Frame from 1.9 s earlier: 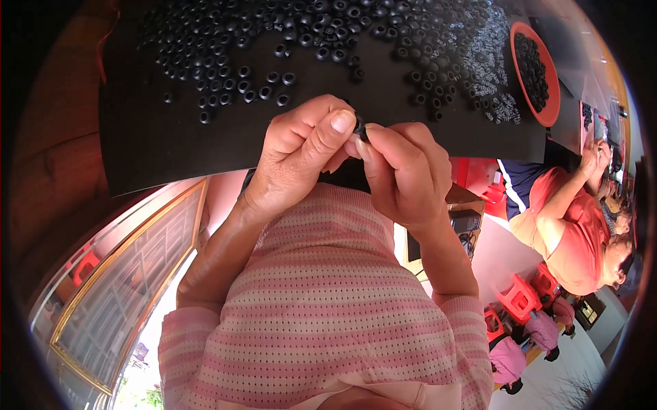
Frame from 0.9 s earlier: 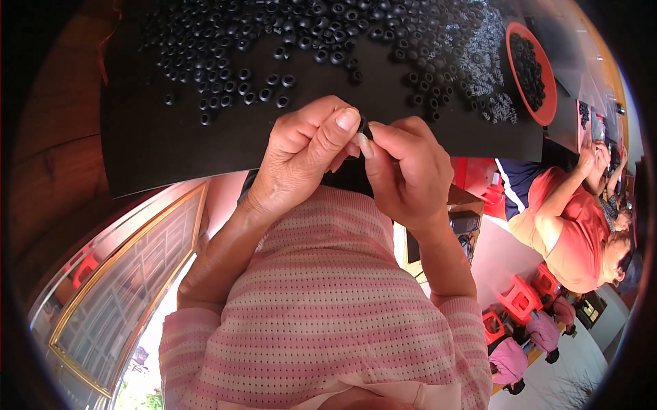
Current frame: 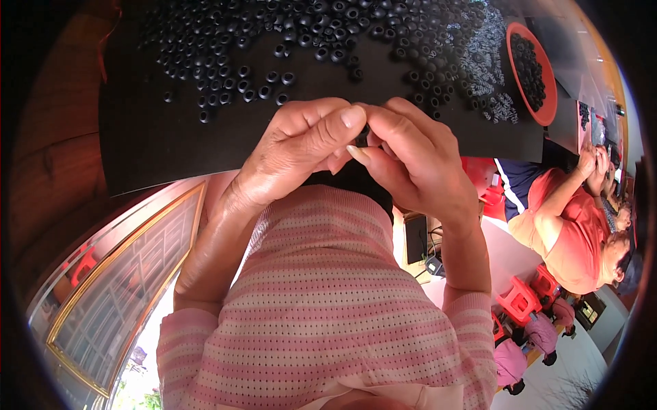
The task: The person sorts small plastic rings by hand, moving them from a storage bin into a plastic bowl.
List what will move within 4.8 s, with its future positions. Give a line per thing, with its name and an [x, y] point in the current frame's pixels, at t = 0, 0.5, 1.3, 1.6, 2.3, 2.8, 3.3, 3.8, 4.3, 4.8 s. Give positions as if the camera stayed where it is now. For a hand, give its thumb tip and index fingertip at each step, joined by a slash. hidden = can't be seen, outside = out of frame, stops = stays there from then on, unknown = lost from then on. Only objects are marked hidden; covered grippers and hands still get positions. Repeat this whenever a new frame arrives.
black plastic ring: [362, 134] [370, 153] hidden hidden hidden hidden hidden hidden hidden hidden
black plastic ring: hidden hidden hidden hidden [385, 117] [349, 134] [349, 132] stops
left hand: [352, 104]/[352, 146] [371, 117]/[357, 164] [368, 131]/[339, 169] [379, 150]/[343, 171] [351, 110]/[366, 132] [337, 119]/[359, 127] [344, 119]/[352, 141] [344, 114]/[352, 136] [344, 115]/[352, 135] unknown
right hand: [362, 150]/[364, 115] [367, 160]/[377, 142] [532, 85]/[537, 83] [447, 82]/[447, 75] [385, 128]/[395, 99] [382, 137]/[385, 111] [506, 79]/[505, 74] [501, 85]/[500, 79] [509, 80]/[505, 73] [506, 91]/[506, 87]

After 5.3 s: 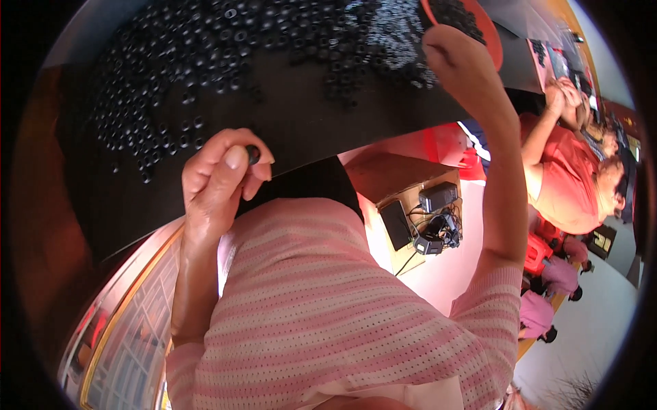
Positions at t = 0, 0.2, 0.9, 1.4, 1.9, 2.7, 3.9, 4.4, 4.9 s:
black plastic ring: [251, 155] [251, 149] [241, 139] [241, 145] [245, 151] [249, 152] [245, 149] [247, 148] [250, 152]
small black plastic insert: hidden hidden hidden hidden hidden hidden [263, 138] [261, 148] [253, 151]
left hand: [235, 143]/[263, 153] [227, 140]/[263, 145] [219, 134]/[259, 135] [219, 135]/[257, 138] [220, 141]/[260, 149] [229, 139]/[260, 155] [223, 137]/[258, 143] [222, 134]/[257, 149] [224, 133]/[265, 152]
right hand: [433, 49]/[433, 45] [360, 91]/[364, 89] [240, 147]/[243, 129] [258, 159]/[232, 128] [298, 47]/[293, 30] [257, 68]/[243, 64] [272, 135]/[263, 126] [273, 151]/[264, 136] [258, 155]/[250, 141]

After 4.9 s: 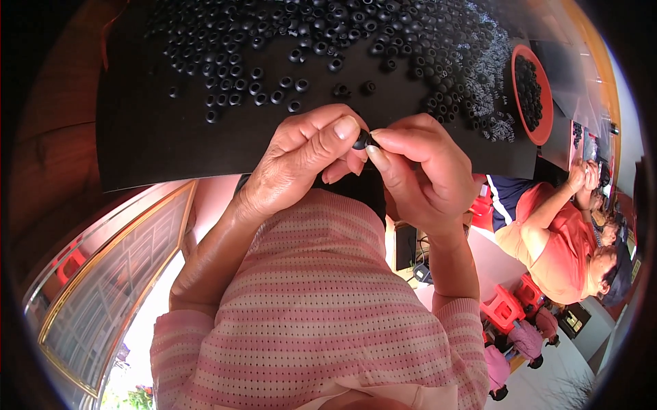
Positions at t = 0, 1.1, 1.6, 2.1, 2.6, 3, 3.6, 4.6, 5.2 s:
black plastic ring: [360, 139] [358, 143] [360, 157] [357, 162] [452, 116] hidden hidden hidden hidden
small black plastic insert: [373, 141] [366, 152] [359, 164] hidden hidden hidden hidden hidden hidden
black plastic ring: hidden hidden hidden hidden hidden hidden [410, 76] [365, 130] [371, 135]
left hand: [347, 111]/[367, 144] [345, 116]/[357, 154] [348, 131]/[364, 152] [348, 142]/[358, 156] [340, 145]/[336, 181] [319, 148]/[314, 185] [364, 137]/[346, 177] [357, 123]/[369, 133] [367, 135]/[374, 137]
right hand: [371, 146]/[380, 132] [360, 160]/[376, 149] [349, 172]/[358, 121] [341, 168]/[353, 138] [444, 119]/[459, 101] [528, 100]/[537, 94] [412, 86]/[417, 73] [383, 133]/[383, 124] [386, 139]/[392, 133]

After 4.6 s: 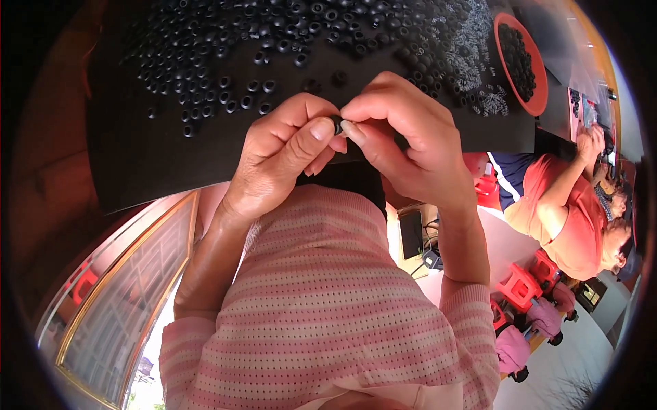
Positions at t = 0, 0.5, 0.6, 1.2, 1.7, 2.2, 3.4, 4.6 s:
black plastic ring: [336, 124] [344, 128] [344, 129] [341, 128] [343, 126] [347, 128] [346, 132] [343, 137]
left hand: [325, 118]/[343, 126] [338, 128]/[349, 129] [337, 130]/[349, 131] [334, 129]/[345, 127] [339, 126]/[345, 126] [342, 130]/[347, 131] [343, 135]/[347, 136] [340, 138]/[343, 140]
right hand: [356, 124]/[352, 115] [361, 130]/[364, 123] [360, 132]/[364, 125] [371, 133]/[378, 123] [362, 137]/[364, 129] [364, 133]/[367, 126] [358, 135]/[374, 141] [495, 85]/[497, 82]

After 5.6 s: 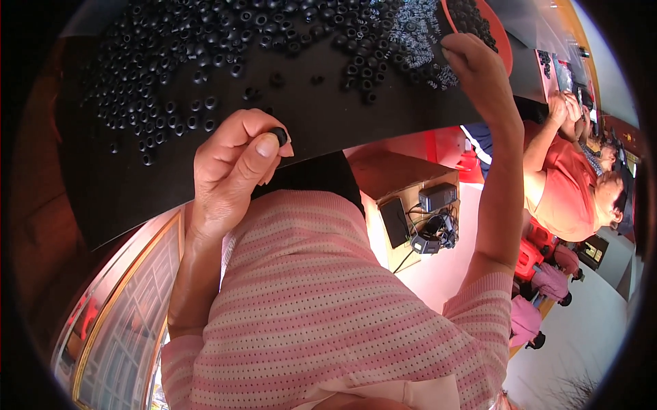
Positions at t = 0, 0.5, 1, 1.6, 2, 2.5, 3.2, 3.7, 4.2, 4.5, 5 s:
black plastic ring: [277, 136] [276, 137] [276, 138] [277, 137] [273, 135] [260, 129] [250, 131] [252, 129] [253, 129] [256, 126] [265, 132]
left hand: [269, 135]/[283, 137] [267, 137]/[282, 136] [268, 136]/[281, 137] [269, 137]/[282, 138] [262, 131]/[279, 134] [242, 122]/[272, 123] [231, 126]/[263, 132] [237, 122]/[264, 130] [236, 119]/[262, 129] [243, 117]/[263, 128] [248, 125]/[269, 128]
right hand: [449, 50]/[448, 42] [435, 43]/[432, 33] [431, 40]/[429, 31] [430, 36]/[430, 34] [434, 37]/[431, 33] [264, 121]/[264, 117] [328, 109]/[319, 78] [326, 91]/[323, 83] [309, 86]/[303, 73] [288, 91]/[292, 81] [281, 125]/[273, 117]

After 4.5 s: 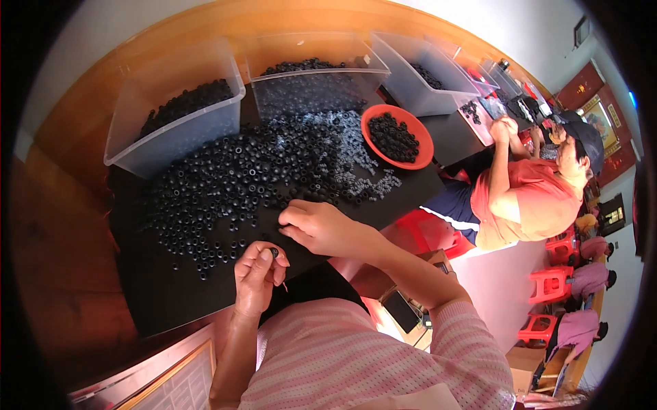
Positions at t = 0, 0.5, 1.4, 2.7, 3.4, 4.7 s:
black plastic ring: [273, 252] [279, 256] [281, 257] [279, 253] [279, 253] [283, 263]
left hand: [265, 248]/[277, 254] [268, 253]/[280, 254] [273, 253]/[286, 257] [268, 249]/[283, 253] [265, 247]/[286, 250] [272, 256]/[288, 267]
right hand: [287, 230]/[287, 224] [286, 249]/[282, 246] [288, 254]/[283, 249] [290, 252]/[286, 248] [285, 255]/[283, 250] [289, 272]/[274, 250]

